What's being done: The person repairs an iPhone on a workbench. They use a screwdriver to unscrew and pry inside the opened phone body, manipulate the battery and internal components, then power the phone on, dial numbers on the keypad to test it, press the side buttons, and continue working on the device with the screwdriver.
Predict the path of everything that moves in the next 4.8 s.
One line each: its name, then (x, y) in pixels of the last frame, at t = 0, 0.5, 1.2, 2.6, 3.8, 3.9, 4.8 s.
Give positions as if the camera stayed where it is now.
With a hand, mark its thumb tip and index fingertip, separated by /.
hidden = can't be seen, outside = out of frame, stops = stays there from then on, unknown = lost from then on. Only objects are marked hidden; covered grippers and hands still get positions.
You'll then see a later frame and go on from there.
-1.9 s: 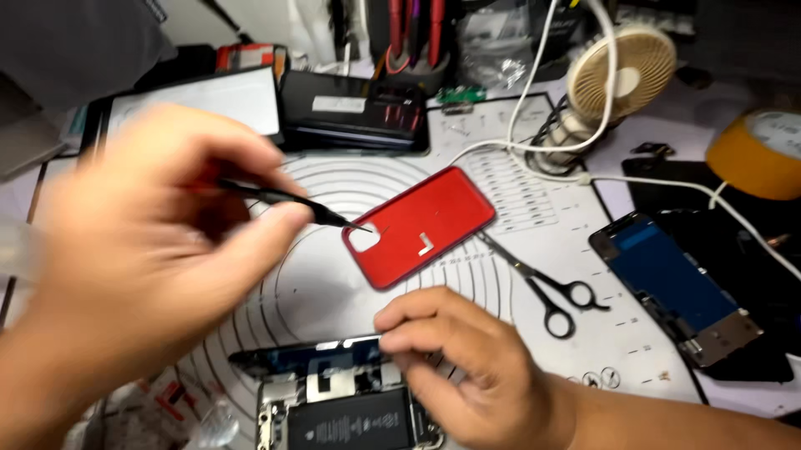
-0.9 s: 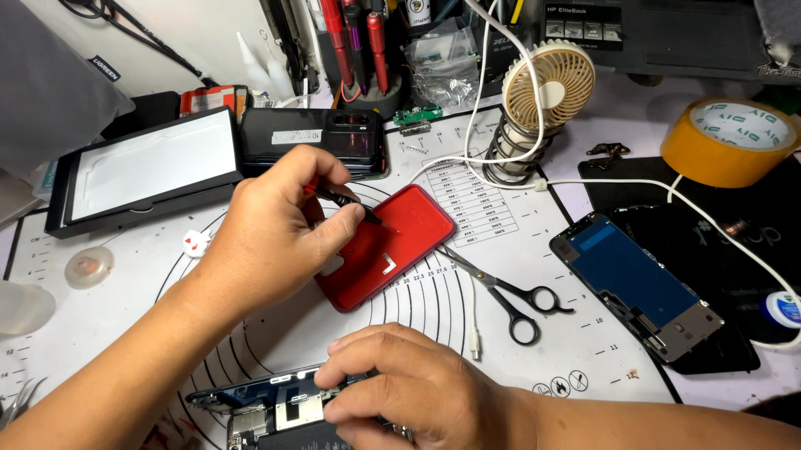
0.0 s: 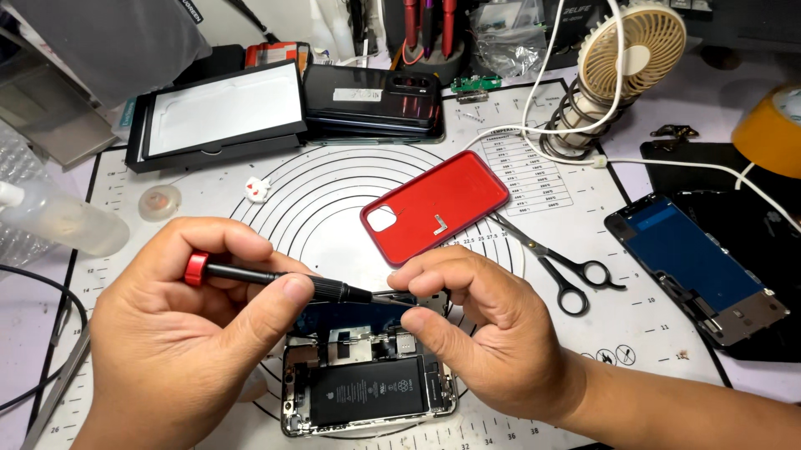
black screwdriver with red cap: (294, 283) (279, 289) (280, 291) hidden hidden hidden (232, 207)
opened iPhone with hinged screen: (365, 365) (364, 368) (366, 367) (360, 362) (364, 360) (366, 359) (354, 380)
left hand: (291, 287)/(267, 251) (286, 287)/(258, 255) (291, 295)/(259, 260) (299, 362)/(284, 332) (309, 368)/(286, 353) (309, 392)/(295, 362) (256, 222)/(208, 163)
right hand: (416, 326)/(417, 296) (409, 326)/(408, 307) (406, 334)/(411, 316) (420, 316)/(407, 282) (420, 314)/(407, 282) (421, 315)/(408, 282) (416, 346)/(395, 328)

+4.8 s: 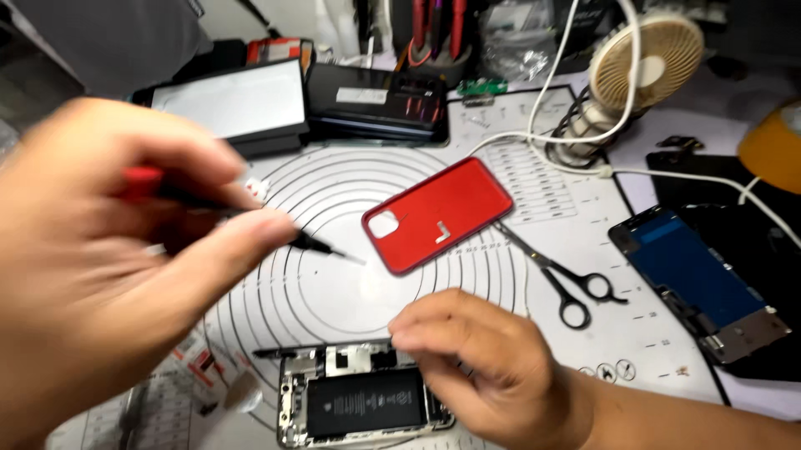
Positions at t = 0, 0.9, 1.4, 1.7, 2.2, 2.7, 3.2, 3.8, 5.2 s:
black screwdriver with red cap: (238, 215) (375, 172) (290, 278) (298, 288) (298, 288) (293, 296) (293, 297) (286, 295) (275, 326)
opened iPhone with hinged screen: (358, 392) (353, 377) (362, 384) (366, 382) (365, 380) (366, 382) (367, 383) (366, 381) (366, 370)
left hand: (262, 230)/(215, 168) (396, 187)/(374, 162) (286, 285)/(265, 244) (297, 299)/(277, 251) (302, 301)/(282, 253) (307, 315)/(283, 267) (307, 319)/(286, 265) (303, 312)/(274, 262) (329, 325)/(295, 331)
right hand: (421, 358)/(402, 340) (412, 384)/(411, 375) (416, 363)/(427, 335) (418, 358)/(425, 324) (415, 347)/(419, 329) (417, 350)/(420, 330) (415, 351)/(421, 330) (418, 350)/(421, 330) (424, 350)/(422, 334)

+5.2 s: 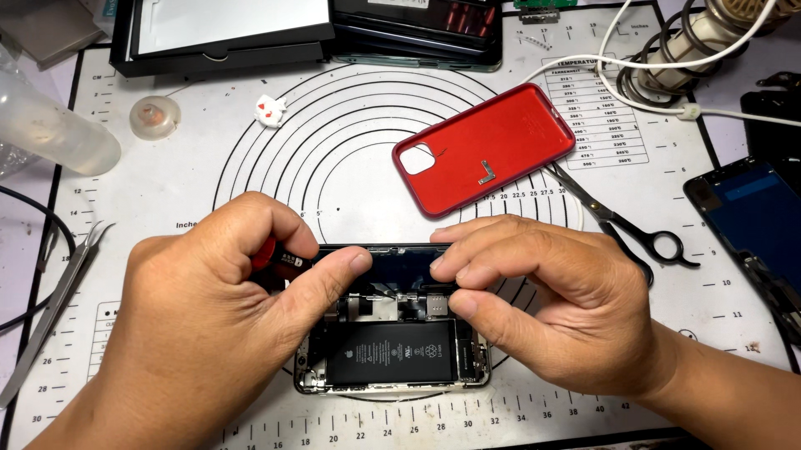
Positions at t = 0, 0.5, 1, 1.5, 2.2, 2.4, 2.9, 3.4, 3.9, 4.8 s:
black screwdriver with red cap: (288, 262) (289, 264) (288, 264) (309, 277) (324, 272) (327, 271) (324, 270) (296, 292) (323, 291) hidden
opened iPhone with hinged screen: (393, 320) (393, 320) (393, 319) (394, 324) (395, 326) (396, 327) (397, 325) (394, 319) (398, 319) (427, 324)
left hand: (350, 266)/(311, 270) (355, 270)/(314, 273) (353, 267)/(313, 270) (310, 240)/(269, 249) (318, 243)/(276, 240) (321, 244)/(280, 241) (317, 241)/(274, 236) (338, 307)/(305, 273) (361, 307)/(335, 278) (401, 337)/(358, 308)
right hand: (463, 303)/(464, 284) (461, 303)/(463, 287) (461, 303)/(462, 284) (463, 309)/(463, 294) (457, 319)/(463, 299) (457, 320)/(460, 301) (459, 316)/(461, 297) (464, 307)/(470, 287) (465, 312)/(471, 288) (462, 309)/(465, 285)

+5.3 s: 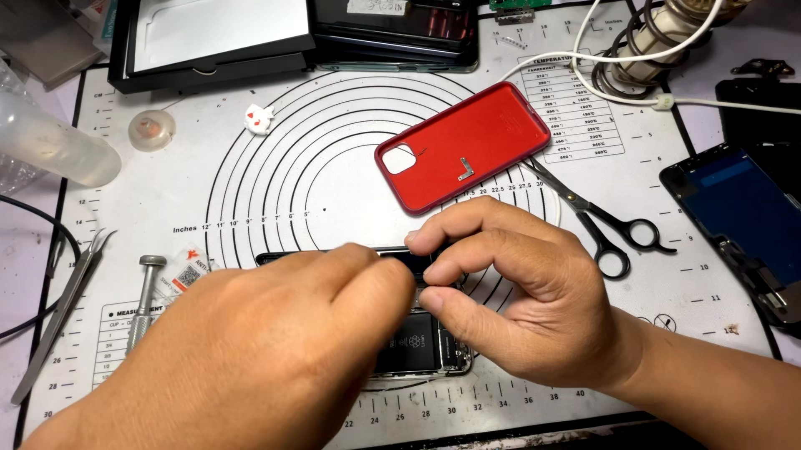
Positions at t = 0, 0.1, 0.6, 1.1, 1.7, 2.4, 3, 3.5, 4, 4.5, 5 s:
black screwdriver with red cap: hidden hidden hidden (300, 293) (312, 306) (315, 307) (316, 308) (320, 310) (314, 309) hidden hidden
opened iPhone with hinged screen: (416, 328) (418, 328) (405, 317) (382, 318) (385, 319) (390, 318) (395, 319) (395, 319) (394, 320) (395, 313) (395, 312)
left hand: (353, 332)/(354, 306) (387, 344)/(364, 307) (364, 317)/(346, 305) (347, 337)/(319, 275) (365, 312)/(312, 238) (368, 306)/(327, 240) (363, 309)/(322, 243) (364, 304)/(325, 251) (358, 309)/(322, 249) (334, 348)/(309, 328) (341, 334)/(326, 320)
right hand: (431, 304)/(435, 285) (432, 302)/(437, 286) (432, 306)/(437, 286) (436, 307)/(441, 284) (434, 313)/(443, 285) (434, 310)/(443, 286) (432, 308)/(440, 285) (433, 308)/(438, 285) (431, 307)/(436, 276) (442, 285)/(434, 255) (443, 282)/(435, 255)

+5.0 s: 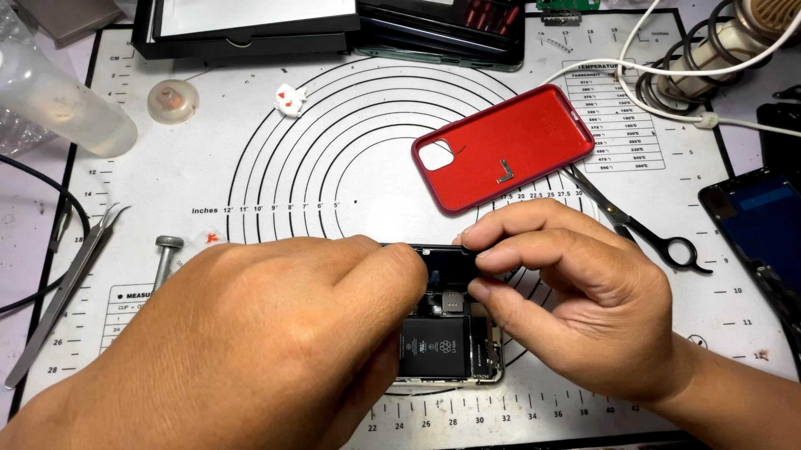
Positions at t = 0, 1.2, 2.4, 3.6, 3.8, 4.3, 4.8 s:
opened iPhone with hinged screen: (432, 318) (458, 327) (467, 343) (414, 333) (409, 329) stops
left hand: (377, 337)/(367, 323) (403, 348)/(383, 334) (399, 338)/(415, 302) (306, 264)/(311, 239) (323, 272)/(325, 265) (321, 298)/(326, 294) (317, 290)/(324, 293)
right hand: (481, 289)/(480, 262) (484, 294)/(483, 264) (501, 282)/(494, 253) (490, 299)/(489, 283) (491, 299)/(491, 279) (537, 150)/(528, 130) (520, 176)/(518, 163)

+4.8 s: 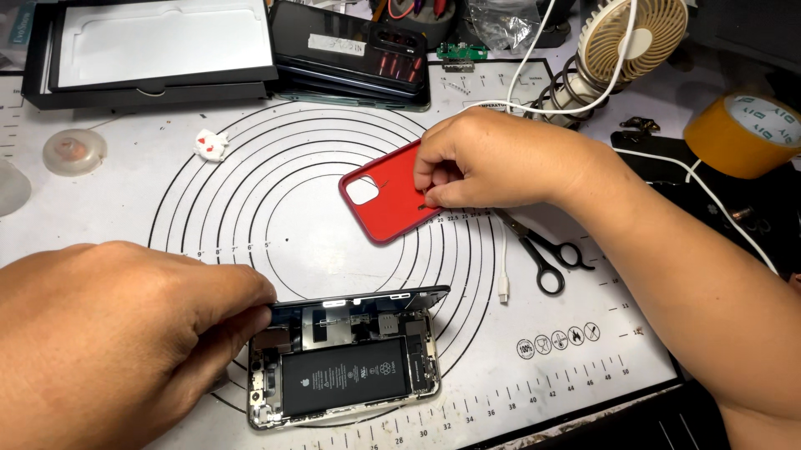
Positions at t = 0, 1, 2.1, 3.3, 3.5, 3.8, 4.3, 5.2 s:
black screwdriver with red cap: hidden (122, 429) (152, 343) (158, 335) (154, 335) (151, 340) (309, 297) hidden
opened iPhone with hinged screen: (343, 354) (333, 343) (317, 333) (330, 329) (331, 327) (332, 323) (366, 325) (387, 328)
small L-shaped metal bracket: (425, 202) (406, 357) (367, 324) hidden hidden hidden hidden hidden
left hand: (249, 329)/(256, 330) (244, 290)/(233, 312) (231, 261)/(232, 267) (227, 259)/(232, 268) (237, 265)/(234, 271) (228, 267)/(219, 276) (313, 335)/(296, 276) (349, 336)/(345, 307)
right hand: (434, 202)/(431, 190) (422, 358)/(418, 350) (380, 338)/(382, 332) (404, 260)/(394, 196) (385, 262)/(367, 199) (388, 277)/(363, 218) (386, 274)/(360, 218) (390, 270)/(365, 218)

